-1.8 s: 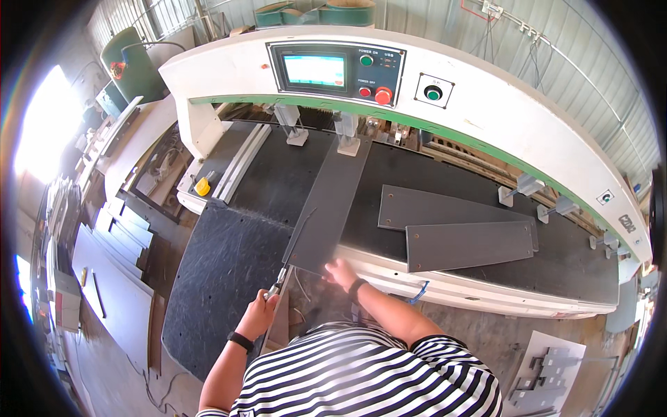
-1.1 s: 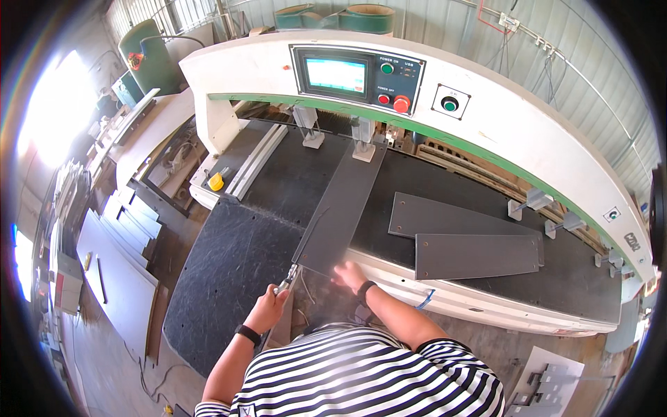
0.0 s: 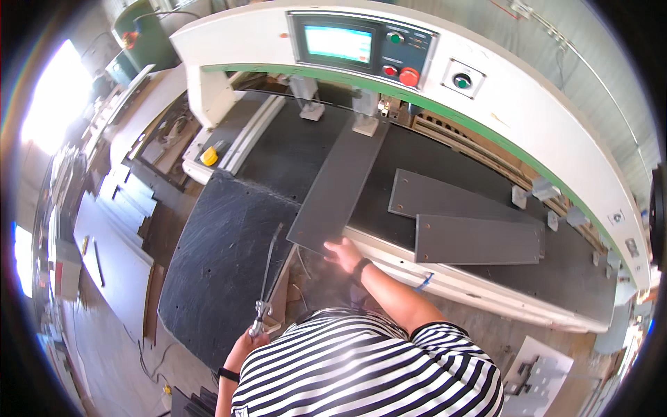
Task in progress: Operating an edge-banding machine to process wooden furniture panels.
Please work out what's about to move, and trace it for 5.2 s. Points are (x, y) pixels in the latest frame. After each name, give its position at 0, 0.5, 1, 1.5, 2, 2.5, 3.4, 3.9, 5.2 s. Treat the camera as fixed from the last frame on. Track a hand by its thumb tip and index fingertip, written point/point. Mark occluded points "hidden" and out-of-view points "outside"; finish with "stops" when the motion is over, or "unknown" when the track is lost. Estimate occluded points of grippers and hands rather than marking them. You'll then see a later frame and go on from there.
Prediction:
air blow gun with red trigger: (261, 311) (172, 317) (179, 311) (185, 314) stops
long dark grey panel: (339, 186) (340, 187) (343, 187) (334, 242) (294, 243) (294, 227) (340, 180) stops
long dark grey panel: (479, 241) (479, 241) (479, 241) (479, 241) (479, 241) (479, 241) (479, 241) (479, 241) (483, 222)
left hand: (262, 331)/(266, 329) (200, 324)/(182, 321) (205, 313)/(191, 307) (256, 236)/(269, 239) (236, 286)/(240, 284) (254, 308)/(254, 307) (320, 263)/(320, 262) (259, 281)/(261, 281) (246, 287)/(247, 285)
right hand: (328, 240)/(330, 236) (328, 240)/(331, 233) (325, 247)/(324, 239) (407, 282)/(394, 278) (358, 198)/(367, 181) (303, 229)/(319, 203) (352, 163)/(363, 147) (465, 89)/(471, 90) (430, 215)/(426, 217)

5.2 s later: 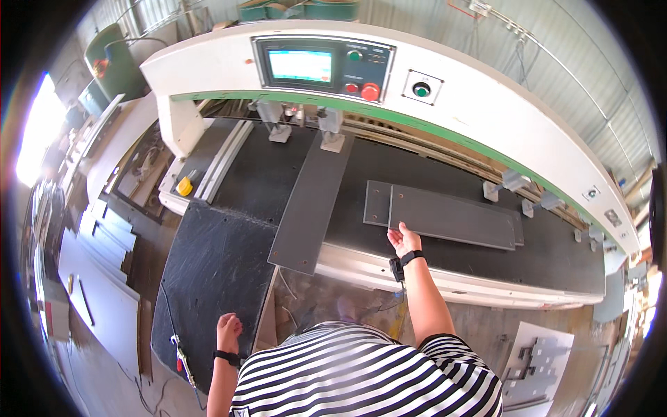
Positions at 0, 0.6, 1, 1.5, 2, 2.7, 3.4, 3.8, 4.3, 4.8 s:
air blow gun with red trigger: (178, 348) (178, 348) (178, 348) (178, 348) (178, 348) (178, 348) (186, 348) (202, 359) (245, 350) (207, 340)
left hand: (232, 315)/(233, 314) (239, 328)/(226, 327) (238, 328)/(226, 326) (239, 327)/(226, 326) (239, 327)/(227, 326) (239, 329)/(229, 328) (199, 361)/(195, 357) (219, 351)/(229, 355) (241, 361)/(241, 373) (206, 349)/(218, 370)
right hand: (401, 220)/(397, 224) (391, 223)/(386, 228) (388, 224)/(383, 228) (382, 225)/(379, 229) (380, 226)/(376, 230) (310, 261)/(312, 265) (321, 250)/(322, 254) (315, 251)/(315, 253) (331, 243)/(318, 254) (318, 247)/(313, 253)

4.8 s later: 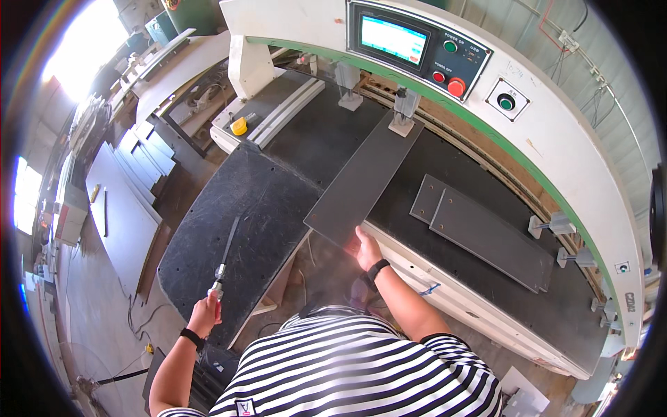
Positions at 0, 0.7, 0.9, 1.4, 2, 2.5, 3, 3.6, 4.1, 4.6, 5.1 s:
air blow gun with red trigger: (218, 280) (190, 263) (185, 261) (185, 268) stops
long dark grey panel: (365, 181) (400, 206) (426, 239) (495, 260) (504, 248) (491, 270) (449, 282) (481, 393) outside outside outside
long dark grey panel: (488, 239) (488, 239) (488, 239) (488, 239) (406, 220) (394, 274) (438, 259) (476, 380) (468, 409) outside outside
long dark grey panel: (476, 229) (476, 229) (476, 229) (476, 229) (376, 211) (367, 272) (433, 247) (474, 373) (464, 400) (479, 416) outside
left hand: (213, 289)/(218, 312) (194, 270)/(192, 271) (191, 265)/(185, 267) (277, 225)/(276, 211) (449, 206)/(439, 191) (418, 263)/(411, 248) (360, 276)/(368, 257) (445, 370)/(465, 354) (479, 404)/(484, 390) outside/(493, 410) outside
right hand: (358, 224)/(351, 228) (382, 253)/(379, 244) (394, 289)/(393, 277) (443, 265)/(442, 264) (461, 253)/(442, 257) (447, 281)/(430, 289) (446, 283)/(435, 279) (469, 398)/(464, 385) outside outside outside

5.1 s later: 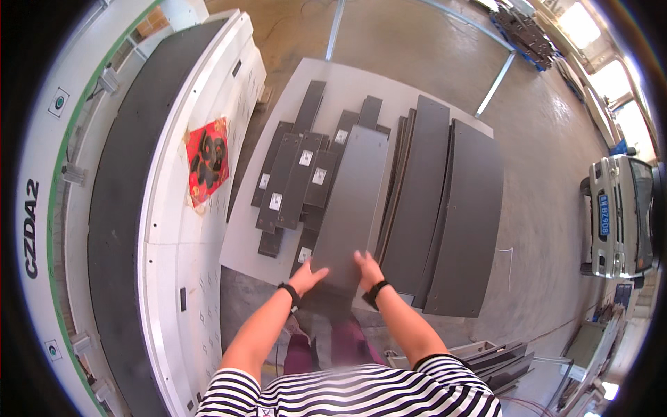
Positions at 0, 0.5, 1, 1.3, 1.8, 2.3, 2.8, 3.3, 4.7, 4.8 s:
long dark grey panel: (352, 208) (365, 160) hidden hidden hidden hidden hidden hidden hidden hidden
long dark grey panel: (345, 234) (339, 262) hidden hidden hidden hidden hidden hidden hidden hidden
left hand: (327, 269)/(318, 259) (291, 335)/(289, 331) outside outside outside outside outside outside outside outside
right hand: (356, 249)/(357, 246) (339, 252)/(346, 244) (285, 338)/(286, 336) (217, 384)/(221, 382) outside outside outside outside outside outside

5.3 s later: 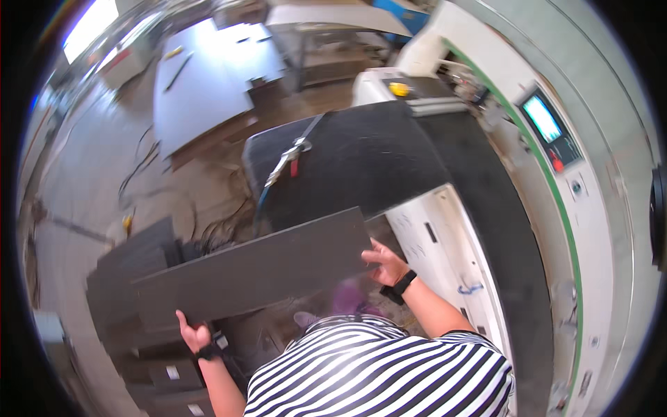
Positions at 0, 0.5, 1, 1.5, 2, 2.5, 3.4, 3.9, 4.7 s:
long dark grey panel: (255, 273) (384, 204) (420, 191) (438, 186) (444, 193) stops
long dark grey panel: hidden hidden hidden hidden hidden hidden (150, 326) (164, 345) (222, 249)
left hand: (177, 309)/(184, 300) (334, 229)/(339, 230) (325, 215)/(339, 227) (393, 225)/(394, 231) (390, 230)/(390, 240) (336, 238)/(339, 244) (206, 320)/(213, 318) (217, 341)/(212, 336) (236, 273)/(231, 259)
right hand: (364, 248)/(356, 235) (428, 209)/(422, 213) (436, 192)/(448, 179) (465, 182)/(477, 177) (492, 178)/(499, 175) (567, 187)/(570, 190) (313, 279)/(313, 283) (263, 293)/(266, 292) (347, 281)/(337, 273)

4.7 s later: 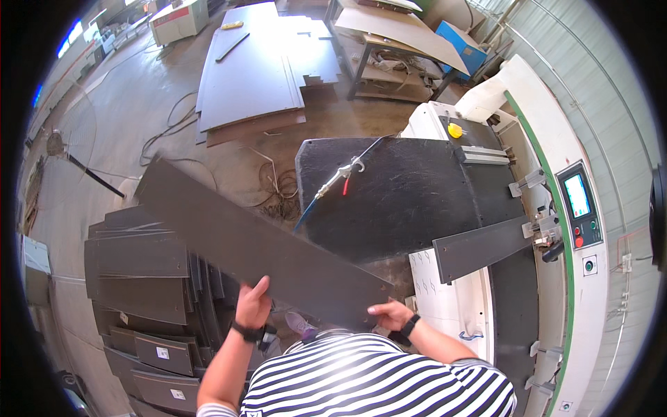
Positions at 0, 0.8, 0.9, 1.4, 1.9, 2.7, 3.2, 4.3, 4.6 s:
long dark grey panel: (486, 248) (486, 248) (486, 248) (486, 248) (486, 248) (486, 248) (486, 248) (472, 242) (477, 248)
long dark grey panel: (261, 250) (401, 210) (390, 207) (393, 203) stops
long dark grey panel: (135, 257) (135, 257) (135, 257) (141, 250) (165, 305) (370, 249) (401, 195) (417, 182) (417, 182)
left hand: (267, 276)/(264, 259) (342, 241)/(342, 235) (283, 256)/(289, 250) (179, 255)/(189, 257) (226, 335)/(233, 327) (320, 302)/(325, 299) (336, 255)/(313, 246) (306, 208)/(301, 207) (405, 254)/(401, 253)
right hand: (370, 308)/(361, 297) (394, 293)/(385, 296) (387, 281)/(377, 288) (369, 296)/(363, 298) (274, 292)/(269, 295) (364, 292)/(354, 273) (412, 270)/(406, 274) (447, 264)/(444, 262) (443, 267)/(438, 265)

